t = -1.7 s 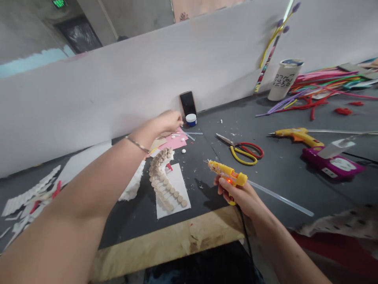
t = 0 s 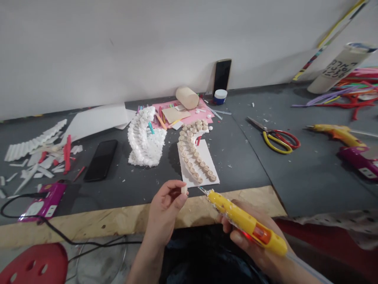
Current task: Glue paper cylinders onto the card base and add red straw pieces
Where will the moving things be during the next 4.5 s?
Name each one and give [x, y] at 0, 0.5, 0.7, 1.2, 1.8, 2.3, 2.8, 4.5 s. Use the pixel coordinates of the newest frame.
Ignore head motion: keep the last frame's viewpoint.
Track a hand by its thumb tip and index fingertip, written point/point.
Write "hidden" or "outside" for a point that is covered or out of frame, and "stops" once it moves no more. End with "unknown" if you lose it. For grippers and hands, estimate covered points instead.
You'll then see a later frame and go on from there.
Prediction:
yellow hot glue gun with lit switch: [247, 224] [241, 222] [241, 222] [239, 222] [238, 224] [238, 223] [239, 223] [285, 198]
small beige paper cylinder: [184, 190] [191, 188] [192, 186] [194, 188] [195, 189] [195, 190] [194, 189] hidden
left hand: [185, 193]/[184, 186] [193, 189]/[192, 183] [191, 190]/[190, 182] [192, 192]/[195, 184] [191, 193]/[196, 185] [192, 193]/[197, 185] [192, 192]/[194, 185] [211, 179]/[212, 179]
right hand: [232, 230]/[229, 233] [227, 229]/[226, 231] [224, 228]/[226, 228] [222, 228]/[225, 229] [217, 228]/[235, 236] [217, 225]/[234, 234] [218, 224]/[237, 235] [259, 192]/[266, 203]

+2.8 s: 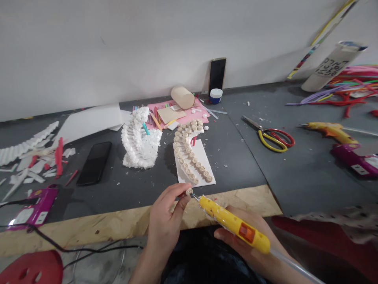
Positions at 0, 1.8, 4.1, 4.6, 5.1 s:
yellow hot glue gun with lit switch: [235, 225] [280, 198] [276, 199] [276, 200] [264, 191]
left hand: [187, 195]/[189, 187] [207, 180]/[208, 180] [203, 184]/[205, 183] [206, 183]/[206, 177] [206, 180]/[207, 178]
right hand: [214, 228]/[233, 237] [254, 193]/[261, 204] stops

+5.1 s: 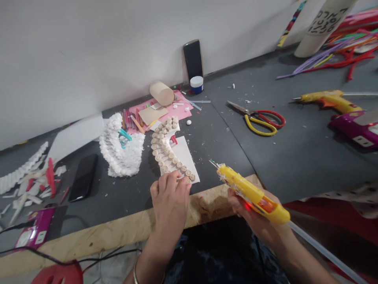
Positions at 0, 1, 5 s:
yellow hot glue gun with lit switch: [243, 188] [222, 173] [220, 173]

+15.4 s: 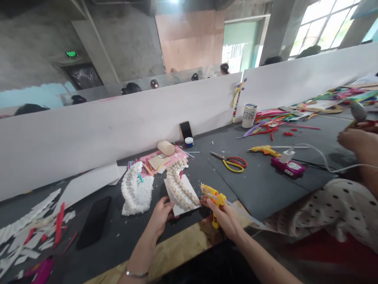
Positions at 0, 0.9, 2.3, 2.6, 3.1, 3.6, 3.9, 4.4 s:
yellow hot glue gun with lit switch: hidden [215, 173] [230, 172] [230, 170] [230, 170] [229, 170] [226, 172] [223, 171]
white card base with beige paper cylinder sculpture: [181, 190] [177, 168] [189, 182] [194, 177] [189, 178] stops
left hand: [176, 198]/[173, 198] [178, 179]/[172, 179] [186, 189]/[183, 188] [194, 189]/[190, 186] [195, 193]/[190, 190] [200, 198]/[197, 201] [151, 164]/[153, 166] [169, 166]/[172, 166]

